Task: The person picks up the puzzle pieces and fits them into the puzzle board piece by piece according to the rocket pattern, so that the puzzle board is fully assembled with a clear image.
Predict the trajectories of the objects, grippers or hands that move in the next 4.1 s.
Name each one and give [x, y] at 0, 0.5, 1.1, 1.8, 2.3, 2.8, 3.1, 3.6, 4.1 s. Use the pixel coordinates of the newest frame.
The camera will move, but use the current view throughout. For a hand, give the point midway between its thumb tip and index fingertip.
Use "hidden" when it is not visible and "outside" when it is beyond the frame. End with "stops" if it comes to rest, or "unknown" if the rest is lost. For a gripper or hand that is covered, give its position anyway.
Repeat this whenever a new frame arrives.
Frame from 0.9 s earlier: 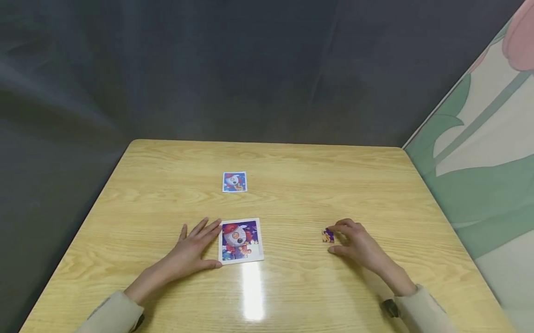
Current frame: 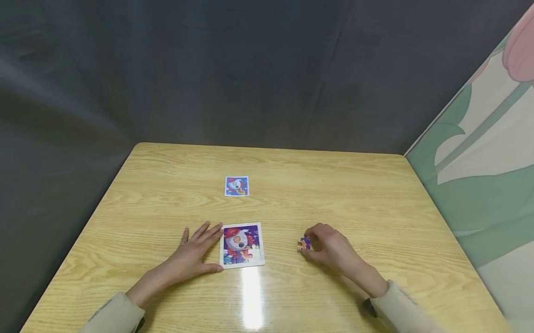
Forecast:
purple and orange jigsaw piece: [305, 244] [258, 251] [255, 251] stops
right hand: [310, 246] [263, 253] stops

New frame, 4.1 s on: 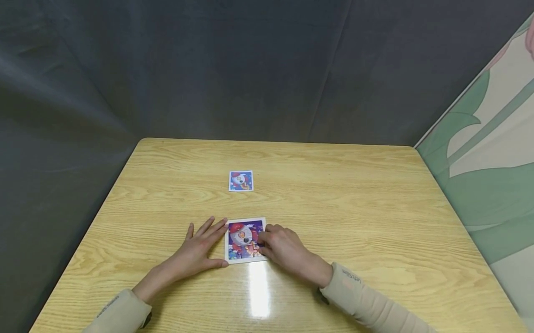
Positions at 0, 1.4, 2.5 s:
right hand: [265, 248] [265, 248] [250, 245]

